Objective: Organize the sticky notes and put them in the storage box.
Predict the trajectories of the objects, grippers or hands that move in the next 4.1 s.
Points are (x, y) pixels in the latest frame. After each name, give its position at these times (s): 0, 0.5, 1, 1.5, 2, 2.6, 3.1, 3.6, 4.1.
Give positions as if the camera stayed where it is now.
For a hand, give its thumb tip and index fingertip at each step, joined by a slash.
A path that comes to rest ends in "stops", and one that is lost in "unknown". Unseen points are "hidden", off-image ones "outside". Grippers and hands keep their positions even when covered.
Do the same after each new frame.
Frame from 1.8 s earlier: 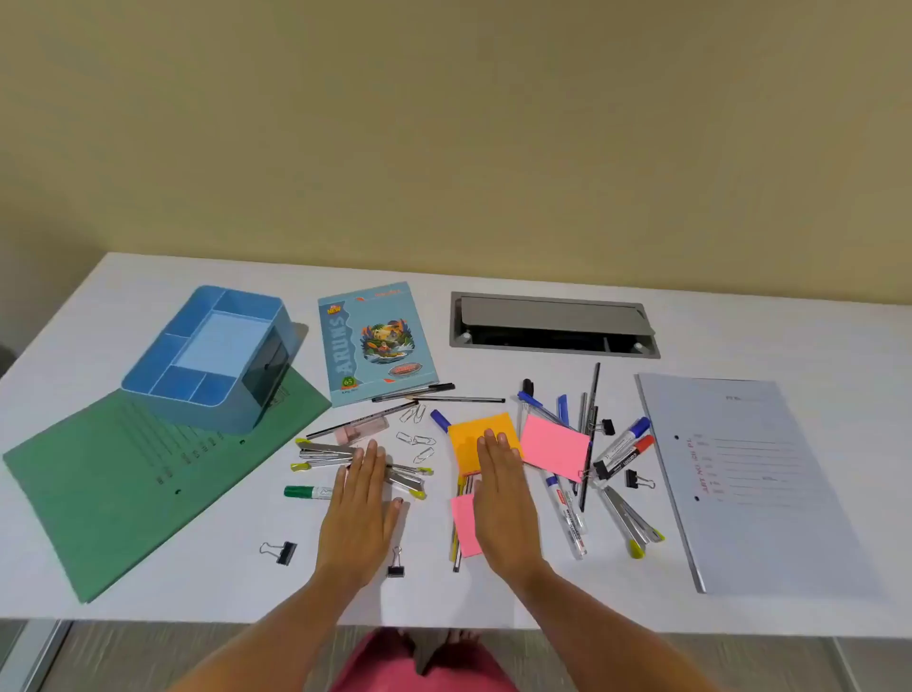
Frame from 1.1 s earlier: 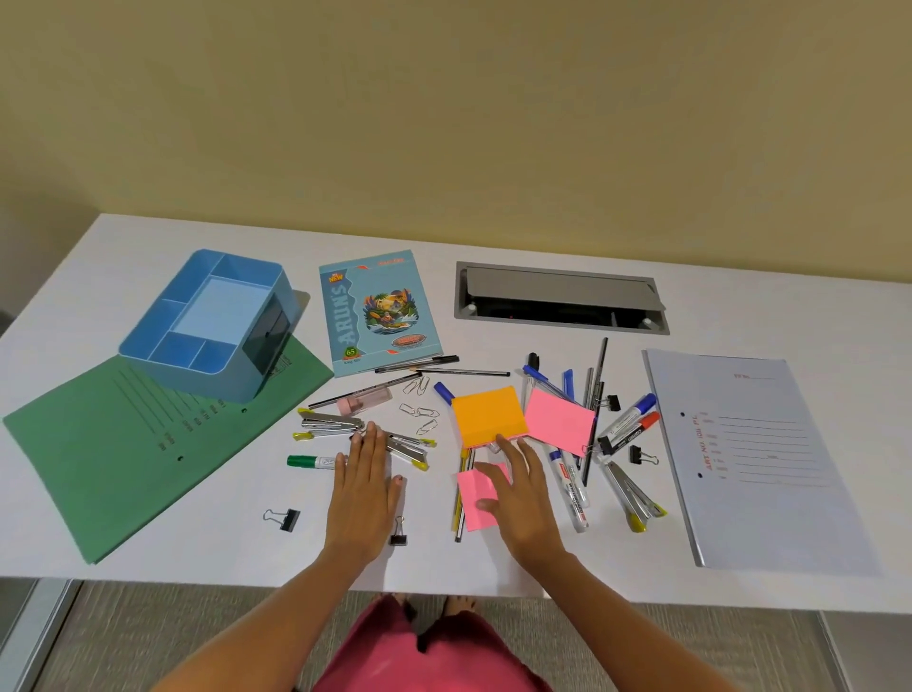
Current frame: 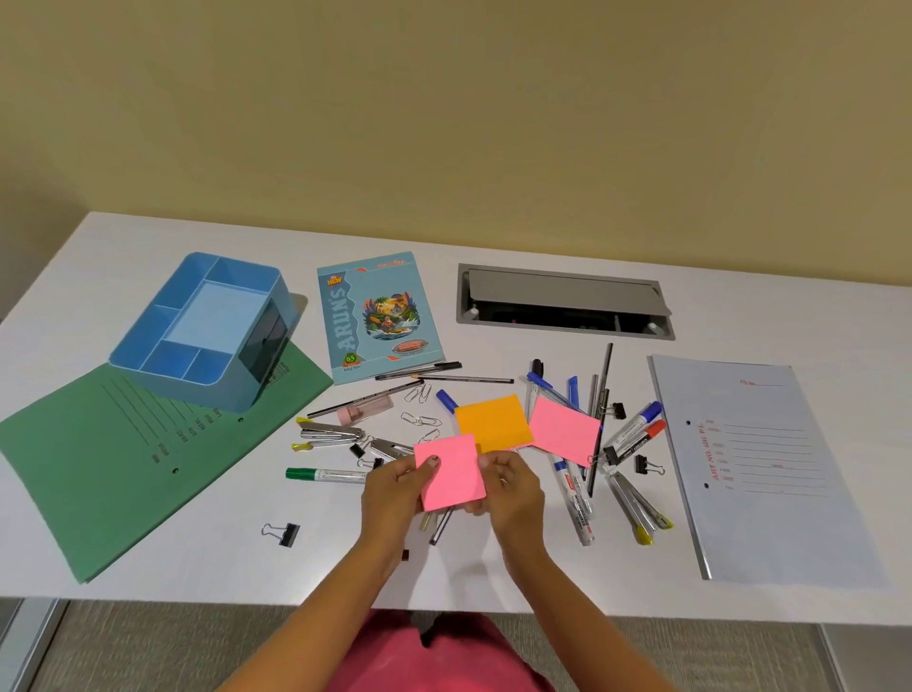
pink sticky note pad: (449, 472) (433, 464) (429, 450) (435, 429) (428, 431) (422, 430) (417, 430) (408, 439) (409, 443)
orange sticky note pad: (494, 424) (481, 427) (496, 404) (486, 428) (467, 434) (461, 426) (457, 423) (449, 429) (451, 434)
left hand: (438, 462)/(438, 456) (423, 453)/(421, 449) (414, 444)/(417, 445) (415, 423)/(416, 415) (404, 431)/(409, 415) (411, 425)/(405, 417) (405, 432)/(408, 428) (401, 442)/(401, 435) (402, 448)/(402, 439)
right hand: (485, 458)/(481, 464) (492, 435)/(487, 388) (517, 401)/(517, 393) (469, 453)/(496, 422) (438, 467)/(465, 424) (468, 445)/(450, 433) (475, 441)/(467, 430) (553, 443)/(569, 407) (548, 439)/(562, 397)

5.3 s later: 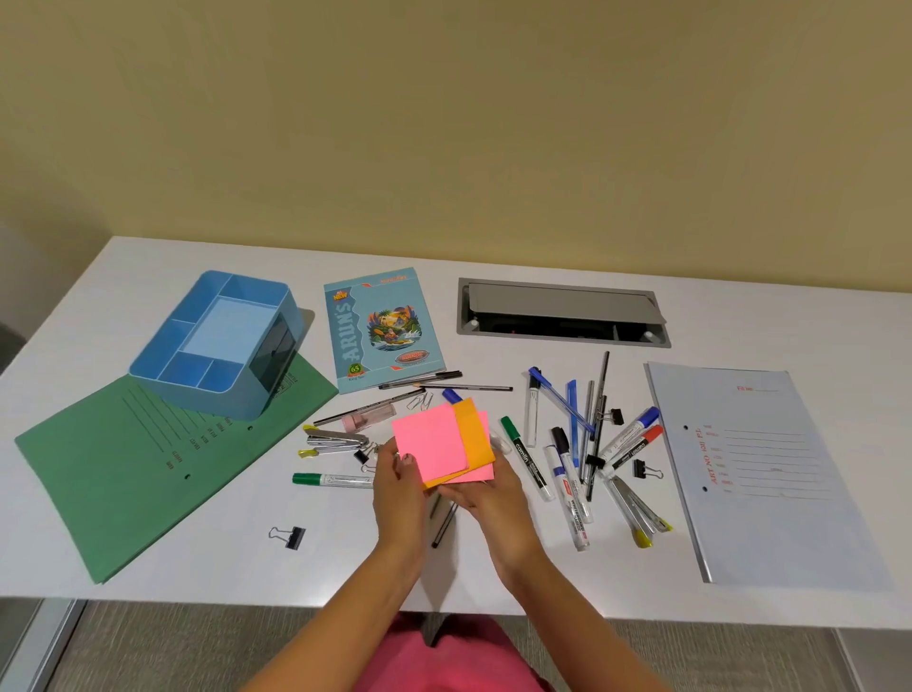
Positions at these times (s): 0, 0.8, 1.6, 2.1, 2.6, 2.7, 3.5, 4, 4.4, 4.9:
pink sticky note pad: (430, 442) (504, 499) (501, 459) (494, 430) (378, 401) (347, 398) (196, 342) (146, 261) (187, 263) (200, 265)
orange sticky note pad: (472, 437) (532, 512) (534, 488) (527, 449) (408, 414) (356, 427) (196, 387) (123, 246) (169, 246) (187, 251)
pink sticky note pad: (475, 471) (498, 511) hidden hidden hidden hidden hidden hidden hidden hidden
left hand: (408, 456)/(416, 431) (466, 496)/(478, 487) (469, 451)/(479, 448) (467, 424)/(471, 407) (361, 398)/(363, 393) (331, 391)/(337, 388) (199, 371)/(208, 364) (134, 279)/(147, 288) (168, 286)/(175, 300) (169, 287)/(171, 288)
right hand: (448, 488)/(452, 446) (526, 523)/(523, 499) (516, 487)/(529, 470) (485, 437)/(512, 421) (383, 409)/(427, 362) (360, 403)/(376, 367) (232, 349)/(250, 335) (284, 332)/(267, 318) (282, 325)/(265, 314) (272, 322)/(257, 313)

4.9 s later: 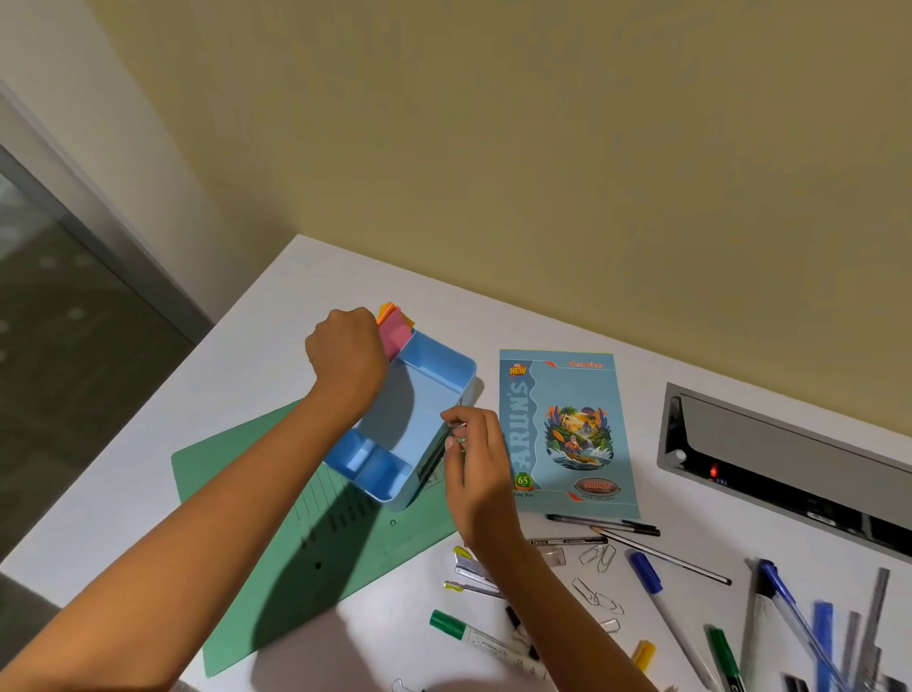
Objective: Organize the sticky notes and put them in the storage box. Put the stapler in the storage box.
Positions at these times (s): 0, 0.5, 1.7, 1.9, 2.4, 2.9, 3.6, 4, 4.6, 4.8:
pink sticky note pad: (395, 332) (393, 337) (383, 342) (379, 338) (376, 335) (387, 357) (379, 360) stops
orange sticky note pad: (386, 312) (383, 317) (362, 336) (352, 336) (351, 335) (372, 356) stops
left hand: (354, 344)/(354, 343) (365, 348)/(360, 343) (371, 348)/(359, 343) (377, 347)/(356, 339) (379, 341)/(357, 342) (379, 360)/(371, 342) (397, 468)/(403, 461) (428, 564)/(434, 561) (451, 616)/(460, 568) (458, 624)/(467, 599)
right hand: (463, 431)/(449, 416) (431, 362)/(423, 324) (399, 322)/(393, 315) (384, 326)/(380, 309) (372, 330)/(362, 302) (399, 346)/(385, 341) (473, 504)/(473, 502) (436, 602)/(458, 557) (474, 587)/(490, 553) (464, 614)/(486, 575)

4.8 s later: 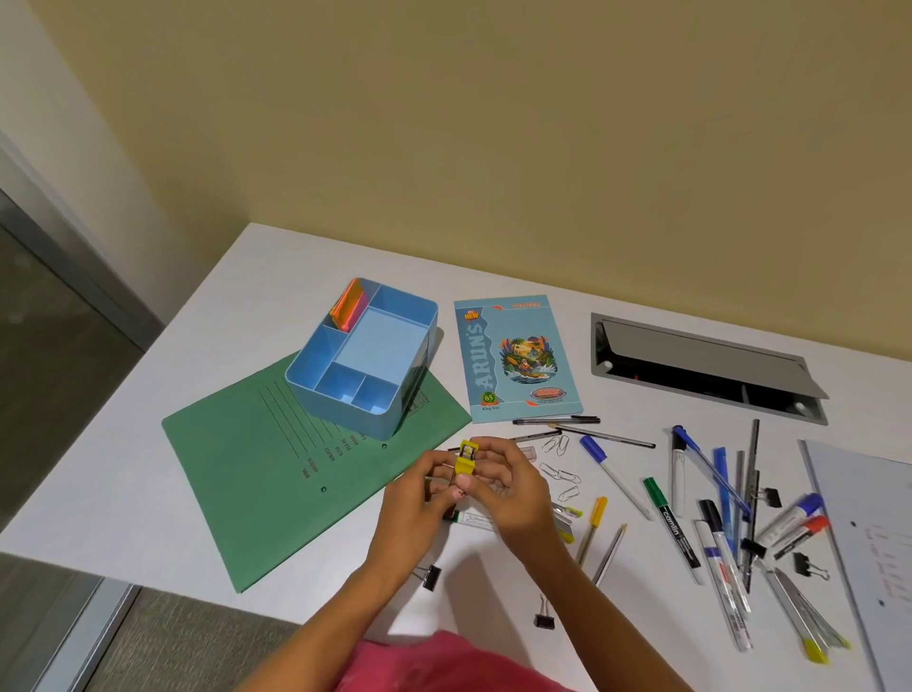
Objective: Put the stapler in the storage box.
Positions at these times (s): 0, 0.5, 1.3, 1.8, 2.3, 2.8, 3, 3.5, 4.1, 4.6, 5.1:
metal stapler with yellow tips: (465, 465) (447, 475) (469, 461) (469, 488) (484, 497) (500, 509) (520, 509) (563, 530) (566, 526) (534, 505) (483, 491)
metal stapler with yellow tips: (564, 521) (541, 506) (490, 480) (483, 492) (497, 502) (513, 516) (531, 517) (573, 537) (576, 529) (549, 507) (496, 490)
metal stapler with yellow tips: (802, 614) (802, 614) (802, 614) (802, 614) (802, 614) (802, 614) (802, 614) (789, 596) (720, 535) (587, 505) (517, 486)
left hand: (456, 487)/(461, 463) (448, 485)/(448, 465) (461, 463)/(483, 454) (486, 481)/(499, 479) (492, 499)/(497, 505) (506, 511)/(516, 515) (525, 513)/(529, 519) (569, 534)/(575, 539) (580, 531)/(594, 544) (553, 510)/(569, 506) (507, 497)/(516, 493)
right hand: (460, 476)/(473, 444) (566, 551)/(562, 523) (498, 447)/(505, 437) (479, 454)/(491, 441) (516, 464)/(521, 456) (620, 519)/(615, 515) (689, 551)/(693, 534) (795, 627)/(803, 612) (715, 529)/(737, 524) (582, 514)/(592, 509) (522, 494)/(526, 478)

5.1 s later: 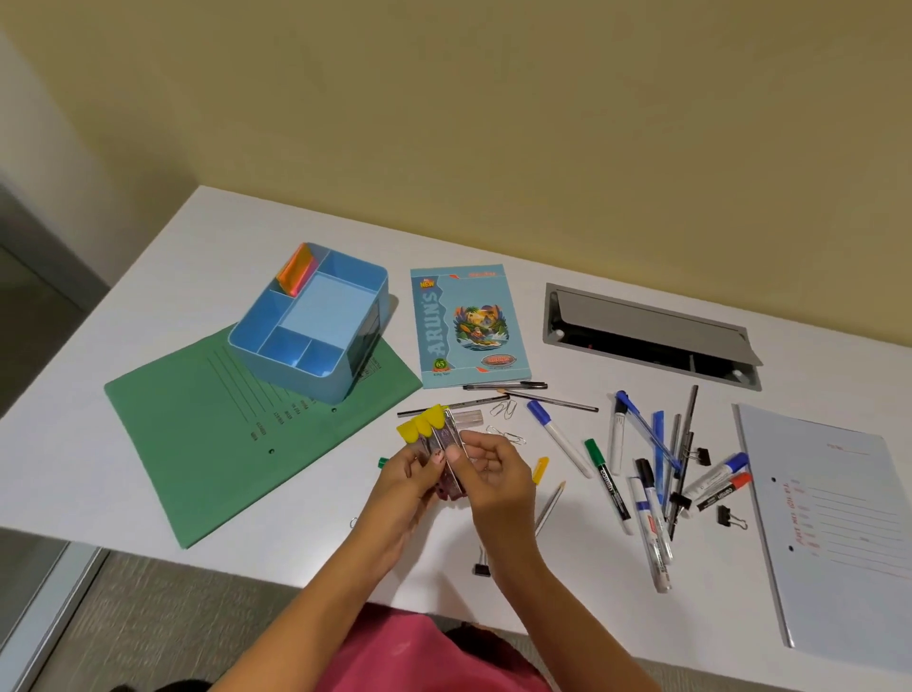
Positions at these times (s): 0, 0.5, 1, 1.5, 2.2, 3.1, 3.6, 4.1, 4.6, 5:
metal stapler with yellow tips: (419, 448) (355, 433) (329, 433) (348, 428) (236, 372) (218, 361) (204, 359) (196, 371) (199, 372) (205, 372)
metal stapler with yellow tips: (435, 448) (374, 433) (352, 429) (368, 427) (261, 367) (242, 357) (227, 355) (220, 366) stops
metal stapler with yellow tips: (450, 442) (384, 423) (361, 419) (379, 416) (268, 265) (254, 321) (242, 320) (238, 334) (244, 331) (254, 302)
left hand: (443, 454)/(453, 450) (392, 435)/(399, 427) (364, 427)/(371, 420) (373, 423)/(374, 411) (259, 368)/(262, 352) (247, 356)/(248, 341) (228, 352)/(232, 337) (219, 362)/(227, 352) stops
right hand: (452, 449)/(460, 435) (388, 430)/(398, 422) (366, 423)/(375, 419) (372, 417)/(383, 408) (281, 292)/(261, 257) (285, 311)/(280, 302) (241, 297)/(230, 302) (246, 325)/(259, 337) (262, 318)/(259, 336) (264, 324)/(275, 307)

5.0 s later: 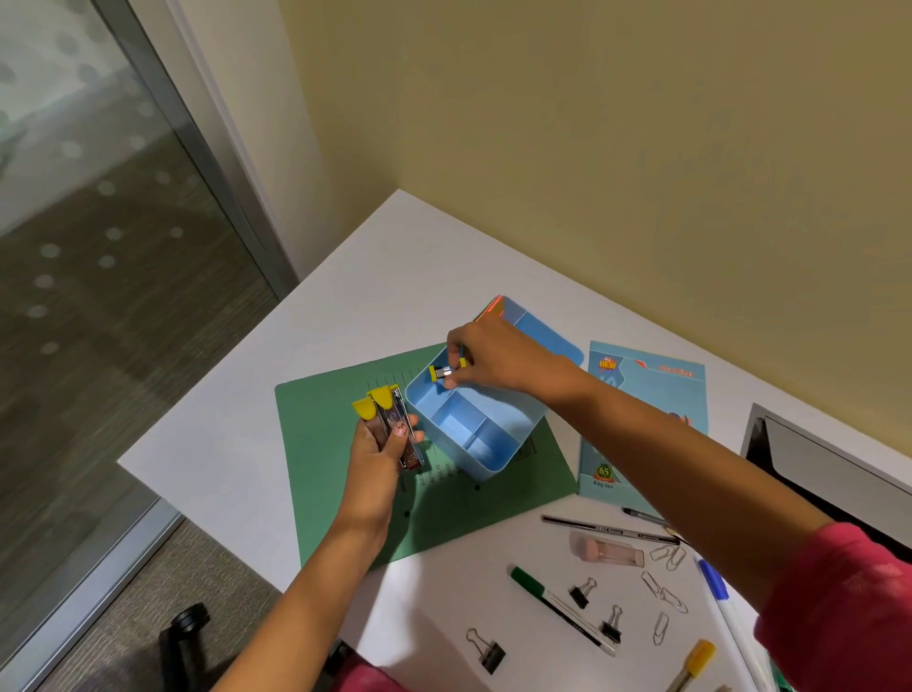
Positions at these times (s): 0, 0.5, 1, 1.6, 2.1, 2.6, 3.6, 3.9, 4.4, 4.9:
metal stapler with yellow tips: (375, 422) (375, 417) (378, 418) (376, 416) (395, 400) (392, 385) (442, 381) (443, 371) (451, 382) (442, 367)
metal stapler with yellow tips: (396, 424) (397, 419) (399, 421) (396, 418) (415, 401) (461, 355) (455, 366) (450, 372) (440, 384) (429, 397)
metal stapler with yellow tips: (447, 371) (446, 365) (443, 367) (452, 350) hidden hidden hidden hidden hidden hidden
left hand: (398, 421)/(404, 405) (403, 417)/(407, 401) (404, 418)/(408, 402) (403, 415)/(405, 401) (417, 400)/(420, 377) (404, 380)/(414, 393) (450, 375)/(458, 377) (447, 381)/(439, 377) (458, 387)/(436, 362) (385, 371)/(394, 367)
right hand: (443, 387)/(457, 368) (454, 355)/(459, 338) (445, 366)/(461, 351) (449, 355)/(470, 329) (414, 372)/(418, 359) (468, 347)/(463, 319) (464, 363)/(451, 347) (429, 364)/(423, 332) (448, 360)/(433, 348) (458, 360)/(432, 340)

